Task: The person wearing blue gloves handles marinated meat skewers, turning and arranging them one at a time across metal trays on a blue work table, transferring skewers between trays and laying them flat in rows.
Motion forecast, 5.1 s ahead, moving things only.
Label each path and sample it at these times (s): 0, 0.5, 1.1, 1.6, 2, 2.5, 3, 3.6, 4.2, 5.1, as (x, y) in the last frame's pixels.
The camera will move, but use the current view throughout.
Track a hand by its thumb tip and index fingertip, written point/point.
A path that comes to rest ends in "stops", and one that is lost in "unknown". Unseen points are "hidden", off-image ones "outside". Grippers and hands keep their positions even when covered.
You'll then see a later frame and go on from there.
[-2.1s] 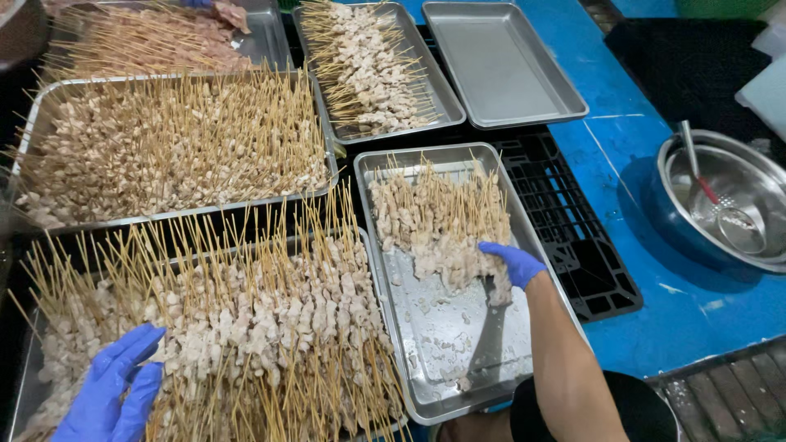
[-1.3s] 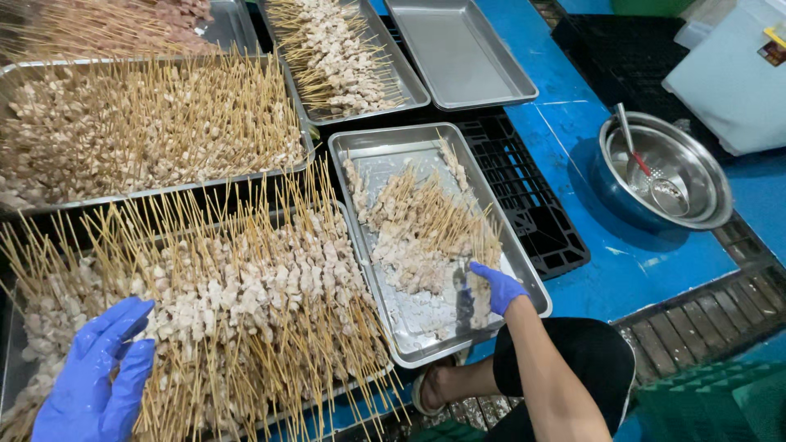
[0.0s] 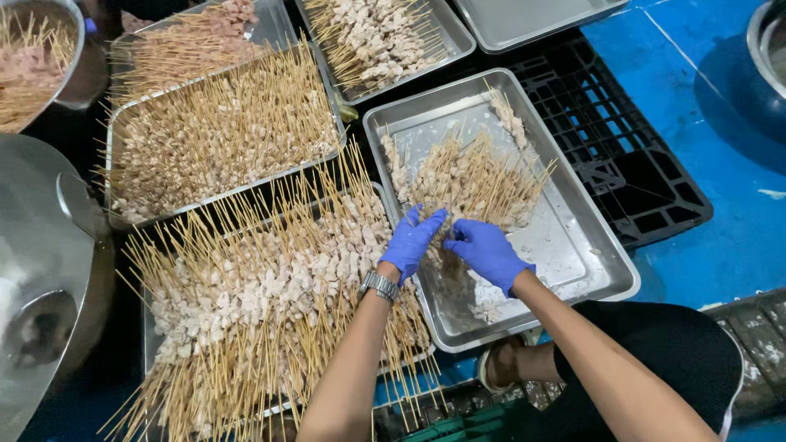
bunch of pale meat skewers: (448, 258) (444, 253) (440, 265) (439, 254) (438, 246) (443, 261) (432, 247) (439, 260) (437, 266) (434, 265)
left hand: (441, 213)/(425, 204) (419, 213)/(413, 205) (438, 209)/(424, 192) (401, 215)/(407, 216) (374, 204)/(386, 203) (433, 227)/(433, 216) (390, 206)/(395, 203) (434, 227)/(431, 202) (441, 226)/(433, 202) (437, 221)/(417, 213)
right hand: (448, 245)/(457, 243) (464, 245)/(464, 245) (432, 246)/(436, 239) (453, 239)/(457, 234) (467, 210)/(460, 217) (439, 236)/(446, 230) (458, 225)/(454, 224) (437, 241)/(440, 227) (430, 247)/(430, 231) (427, 250)/(429, 233)

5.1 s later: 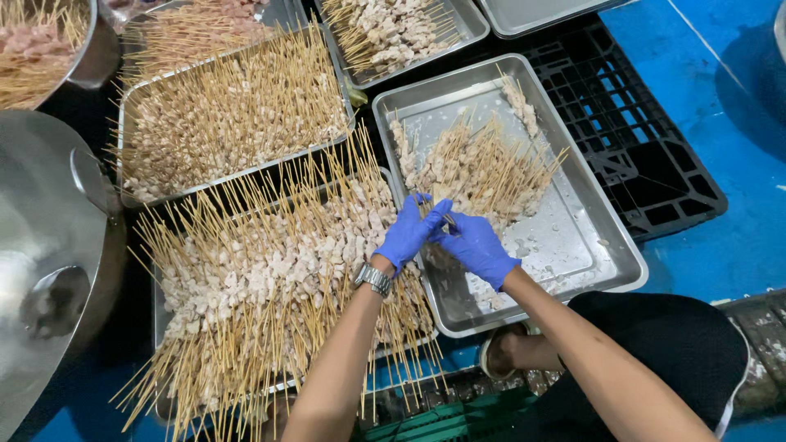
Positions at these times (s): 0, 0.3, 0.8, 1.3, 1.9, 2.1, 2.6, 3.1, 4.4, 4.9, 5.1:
bunch of pale meat skewers: (440, 252) (443, 246) (451, 233) (468, 235) (465, 242) (461, 246) (443, 252) (446, 237) (445, 255) (454, 256) (469, 240)
left hand: (444, 208)/(424, 200) (436, 221)/(421, 205) (393, 200)/(400, 203) (457, 211)/(458, 209) (461, 221)/(463, 212) (449, 239)/(442, 219) (430, 224)/(428, 222) (419, 214)/(419, 210) (437, 231)/(439, 224) (437, 248)/(438, 229) (436, 243)/(433, 221)
right hand: (433, 237)/(436, 220) (448, 221)/(449, 221) (472, 192)/(467, 204) (487, 182)/(477, 197) (465, 195)/(466, 204) (464, 199)/(465, 207) (441, 230)/(444, 220) (467, 197)/(470, 196) (450, 232)/(450, 221) (449, 226)/(447, 213) (481, 190)/(470, 192)

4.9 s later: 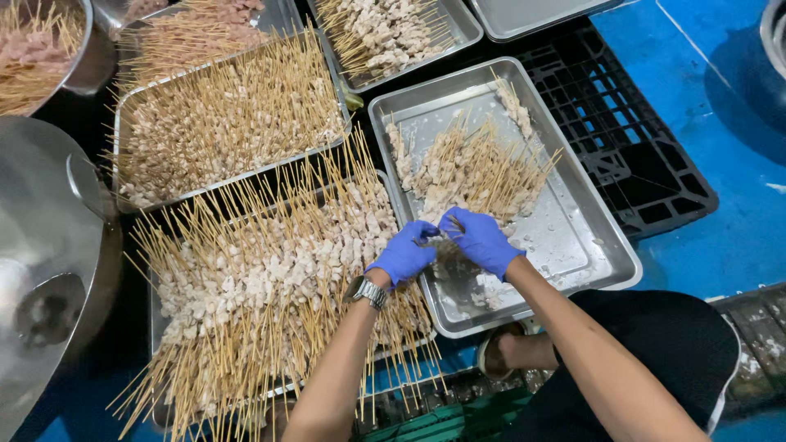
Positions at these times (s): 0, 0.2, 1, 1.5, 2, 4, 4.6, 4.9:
bunch of pale meat skewers: (451, 257) (466, 241) (460, 248) (466, 255) (500, 239) (450, 185) (269, 250) (291, 273)
left hand: (434, 249)/(434, 231) (433, 245)/(429, 223) (422, 220)/(418, 216) (451, 240)/(438, 221) (495, 283)/(474, 263) (265, 259)/(266, 255) (266, 262)/(269, 254) (275, 242)/(270, 249)
right hand: (445, 227)/(444, 214) (477, 191)/(466, 194) (461, 222)/(465, 220) (460, 221)/(460, 219) (528, 164)/(522, 180) (467, 123)/(460, 145) (239, 213)/(257, 220) (267, 303)/(279, 280)

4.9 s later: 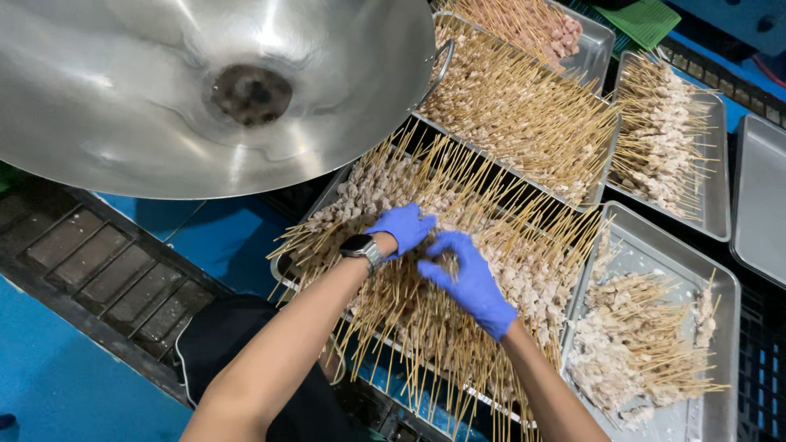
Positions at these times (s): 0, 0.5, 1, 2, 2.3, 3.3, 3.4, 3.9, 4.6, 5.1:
bunch of pale meat skewers: (415, 252) (433, 252) (431, 249) hidden hidden hidden hidden hidden hidden hidden
pale meat skewer: hidden hidden hidden hidden (569, 394) (611, 429) (612, 431) (564, 291) (468, 259) hidden
left hand: (434, 219)/(417, 218) (428, 230)/(419, 223) (409, 235)/(398, 234) (419, 234)/(417, 211) (422, 241)/(418, 217) (422, 224)/(418, 201) (430, 223)/(425, 205) (457, 244)/(443, 244) (468, 245)/(464, 244) (454, 244)/(449, 226)
right hand: (421, 270)/(431, 257) (456, 276)/(451, 263) (443, 238)/(450, 230) (630, 285)/(630, 282) (566, 407)/(577, 390) (622, 435)/(615, 412) (620, 441)/(622, 420) (569, 304)/(563, 310) (470, 250)/(465, 248) (630, 308)/(630, 309)

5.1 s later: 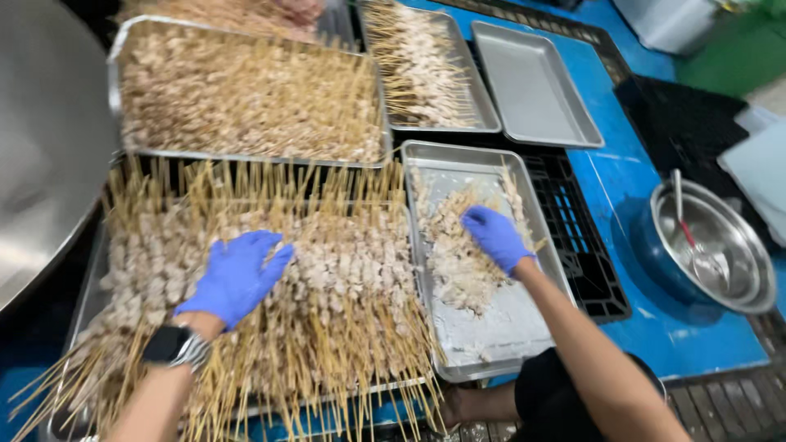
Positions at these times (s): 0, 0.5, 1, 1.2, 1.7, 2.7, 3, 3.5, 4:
bunch of pale meat skewers: hidden (462, 294) (456, 282) (454, 284) (452, 287) (443, 304) (444, 294) (444, 308) (447, 297)
left hand: (287, 258)/(278, 240) (364, 277)/(364, 254) (460, 255)/(453, 245) (456, 257)/(448, 253) (456, 262)/(451, 259) (439, 291)/(429, 286) (433, 279)/(423, 279) (439, 292)/(427, 281) (433, 282)/(426, 277)
right hand: (460, 222)/(462, 221) (473, 263)/(476, 271) (473, 259)/(473, 254) (468, 251)/(469, 250) (461, 249)/(455, 252) (455, 283)/(451, 278) (470, 266)/(466, 267) (450, 280)/(448, 277) (468, 274)/(466, 269)

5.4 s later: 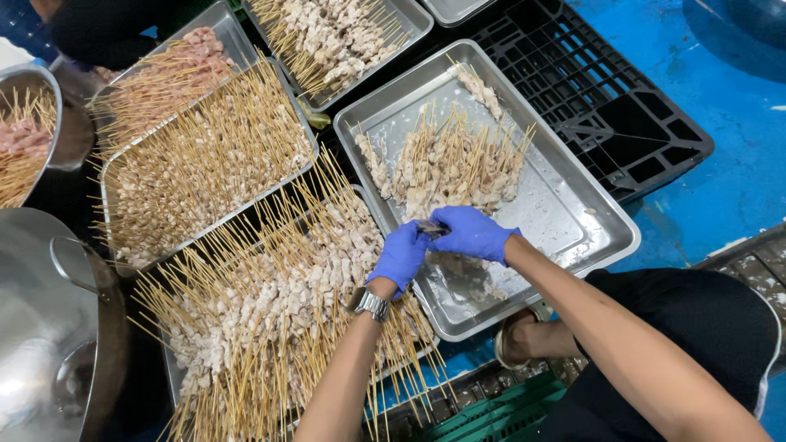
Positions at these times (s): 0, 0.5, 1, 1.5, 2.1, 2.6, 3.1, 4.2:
bunch of pale meat skewers: (445, 254) (446, 254) (453, 263) (467, 260) (309, 251) (347, 274) (346, 279) hidden
left hand: (425, 234)/(424, 228) (422, 234)/(428, 215) (458, 239)/(453, 231) (355, 257)/(346, 231) (290, 258)/(298, 243) (338, 251)/(336, 241) (335, 273)/(337, 250) (464, 199)/(443, 191)
right hand: (432, 243)/(438, 232) (439, 246)/(440, 239) (451, 252)/(455, 233) (456, 253)/(461, 244) (319, 261)/(322, 257) (364, 339)/(344, 312) (469, 182)/(471, 168) (455, 160)/(459, 145)

